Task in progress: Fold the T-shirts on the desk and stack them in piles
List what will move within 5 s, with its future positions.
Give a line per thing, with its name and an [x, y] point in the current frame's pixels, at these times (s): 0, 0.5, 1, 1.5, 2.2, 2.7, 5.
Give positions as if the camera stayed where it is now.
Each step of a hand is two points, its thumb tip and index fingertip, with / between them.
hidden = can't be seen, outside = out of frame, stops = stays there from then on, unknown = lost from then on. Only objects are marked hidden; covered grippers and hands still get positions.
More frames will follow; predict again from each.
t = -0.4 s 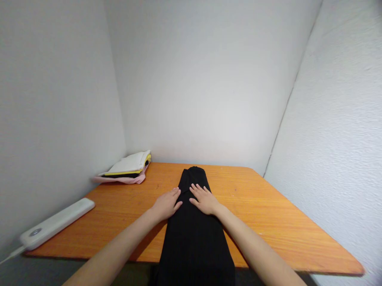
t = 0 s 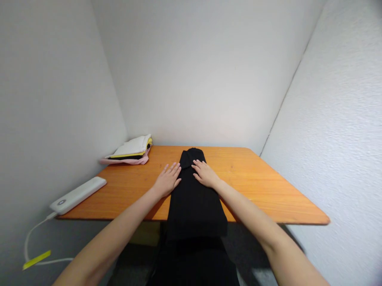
black T-shirt with white logo: [194, 191] [194, 191] [195, 201] [197, 193] [193, 190] [259, 175] [259, 175]
left hand: [181, 181]/[183, 171] [165, 231]/[185, 213] [167, 243]/[177, 238] [174, 169]/[175, 170] [190, 168]/[190, 162] [191, 175]/[184, 168] [152, 151]/[147, 146]
right hand: [194, 176]/[191, 168] [230, 235]/[212, 212] [236, 248]/[223, 239] [228, 176]/[223, 173] [196, 170]/[199, 162] [191, 179]/[195, 169] unknown

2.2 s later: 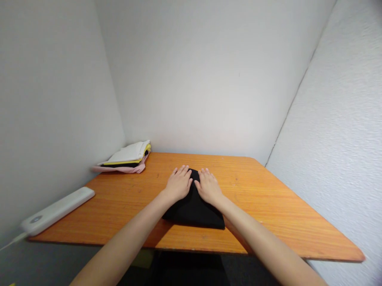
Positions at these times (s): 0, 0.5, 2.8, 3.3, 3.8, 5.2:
black T-shirt with white logo: [193, 205] [271, 191] [271, 191] [271, 191] hidden [309, 220]
white T-shirt: [129, 153] [129, 153] [124, 152] [127, 139] [173, 206] outside
left hand: [191, 179]/[191, 171] [192, 187]/[184, 177] [149, 158]/[144, 151] [122, 136]/[127, 140] [158, 214]/[150, 233] [112, 244]/[114, 251]
right hand: [197, 181]/[200, 171] [191, 191]/[196, 179] unknown

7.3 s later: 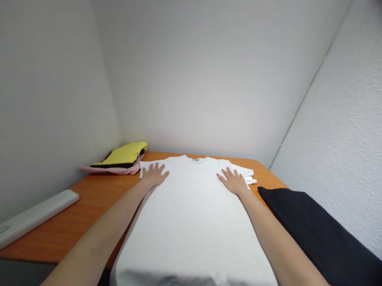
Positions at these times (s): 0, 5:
left hand: [168, 172]/[164, 165] [136, 219]/[132, 234]
right hand: [219, 177]/[223, 170] [179, 173]/[188, 165]

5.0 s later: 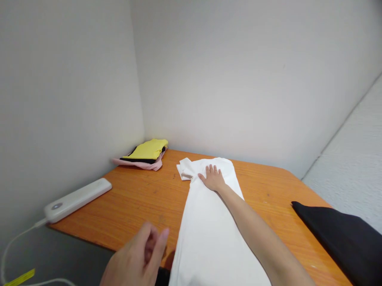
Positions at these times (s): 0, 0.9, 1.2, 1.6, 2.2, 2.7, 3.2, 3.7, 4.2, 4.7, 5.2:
white T-shirt: [212, 226] [212, 207] [211, 207] [213, 207] [210, 206] [219, 210] [215, 210] [215, 215] [215, 215] [216, 228] [219, 230]
left hand: [166, 218]/[161, 231] [181, 159]/[179, 160] [183, 165]/[181, 163] unknown
right hand: [199, 174]/[207, 166] [190, 174]/[193, 171] [197, 170]/[198, 173] [192, 178]/[189, 177] [194, 183]/[205, 168] [223, 162]/[220, 164] [217, 171]/[219, 171] [216, 168]/[219, 164] [218, 169]/[220, 163] [225, 200]/[225, 186] [225, 199]/[225, 186]

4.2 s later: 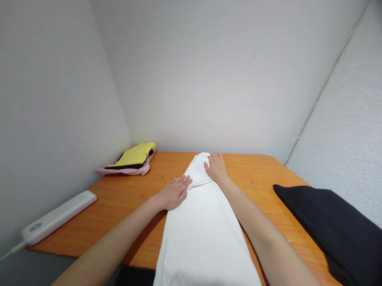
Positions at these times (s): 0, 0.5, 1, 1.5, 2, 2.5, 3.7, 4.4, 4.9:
white T-shirt: [202, 214] [202, 223] [204, 225] [204, 225] [203, 224] [203, 276] [207, 204] [206, 207] [200, 248]
left hand: [187, 193]/[193, 182] [191, 188]/[191, 189] [188, 188]/[190, 187] [161, 272]/[181, 254] [159, 273]/[177, 267] outside [188, 176]/[185, 173] [206, 227]/[200, 206] unknown
right hand: [205, 165]/[207, 159] [212, 194]/[213, 181] [212, 194]/[213, 181] [251, 259]/[234, 233] outside/[242, 269] outside [228, 176]/[233, 176] [206, 219]/[214, 198] [232, 247]/[250, 240]

